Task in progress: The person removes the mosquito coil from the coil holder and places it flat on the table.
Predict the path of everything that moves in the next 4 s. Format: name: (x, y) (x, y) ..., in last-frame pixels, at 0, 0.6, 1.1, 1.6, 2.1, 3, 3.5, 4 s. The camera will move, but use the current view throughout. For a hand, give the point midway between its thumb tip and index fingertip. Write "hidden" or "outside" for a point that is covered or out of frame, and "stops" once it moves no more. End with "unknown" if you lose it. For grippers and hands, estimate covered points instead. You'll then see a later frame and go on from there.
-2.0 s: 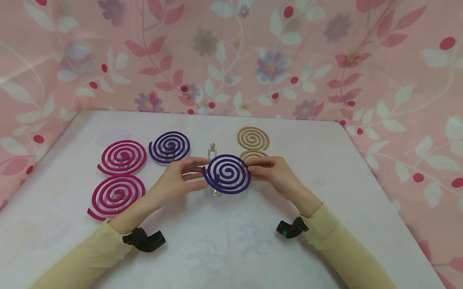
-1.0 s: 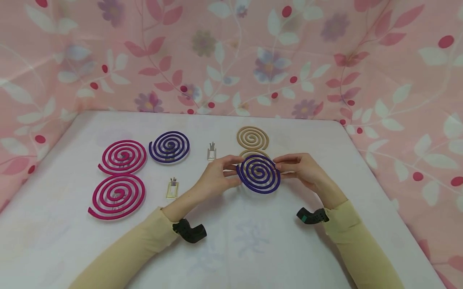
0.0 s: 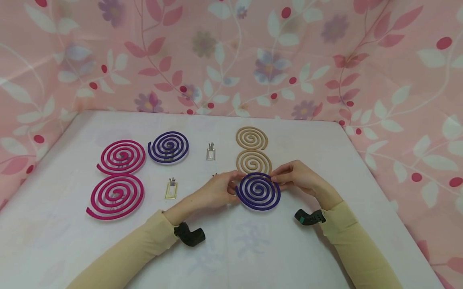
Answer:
left hand: (242, 190) (237, 179) (238, 182) (237, 183) (239, 188) (238, 186) (235, 178) (193, 142)
right hand: (270, 179) (268, 172) (269, 175) (269, 178) (267, 181) (267, 179) (269, 174) (271, 167)

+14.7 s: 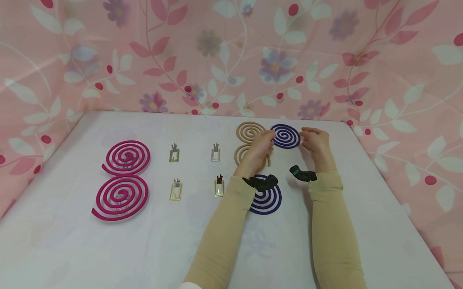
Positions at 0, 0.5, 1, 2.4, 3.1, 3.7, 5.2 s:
left hand: (274, 131) (261, 100) (249, 91) (124, 130) (91, 161) (90, 179) (99, 187)
right hand: (302, 128) (329, 89) (328, 81) (217, 109) (155, 136) (135, 177) (133, 191)

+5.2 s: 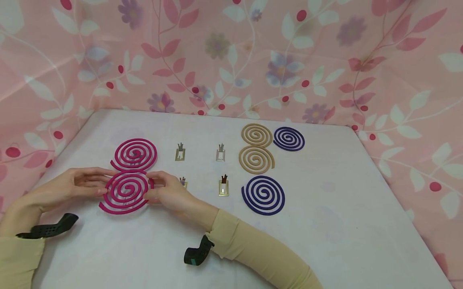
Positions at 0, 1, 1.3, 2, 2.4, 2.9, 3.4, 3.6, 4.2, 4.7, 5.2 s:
pink mosquito coil: (127, 191) (128, 187) (133, 179) (192, 163) (218, 163) (242, 153) (257, 143) (267, 136) (288, 130) (289, 137) (293, 143)
left hand: (108, 182) (107, 177) (110, 169) (169, 158) (194, 158) (219, 148) (235, 136) (245, 128) (266, 122) (270, 133) (274, 141)
right hand: (140, 187) (144, 179) (150, 170) (211, 156) (237, 157) (260, 147) (276, 138) (287, 132) (310, 124) (310, 132) (312, 138)

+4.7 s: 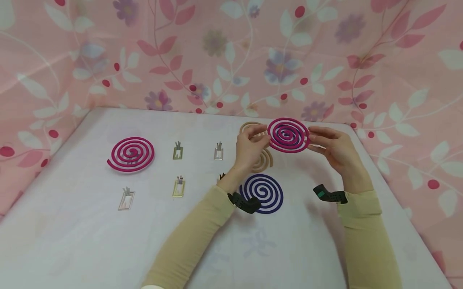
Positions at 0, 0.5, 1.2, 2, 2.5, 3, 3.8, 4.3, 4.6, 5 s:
pink mosquito coil: (288, 135) (292, 142) (293, 151) (294, 163) stops
left hand: (268, 132) (273, 139) (276, 149) (280, 157) (280, 157) (283, 158) (282, 159) (279, 155) (259, 126) (247, 118)
right hand: (309, 130) (311, 136) (312, 146) (312, 152) (311, 153) (311, 152) (311, 151) (313, 149) (323, 136) (321, 133)

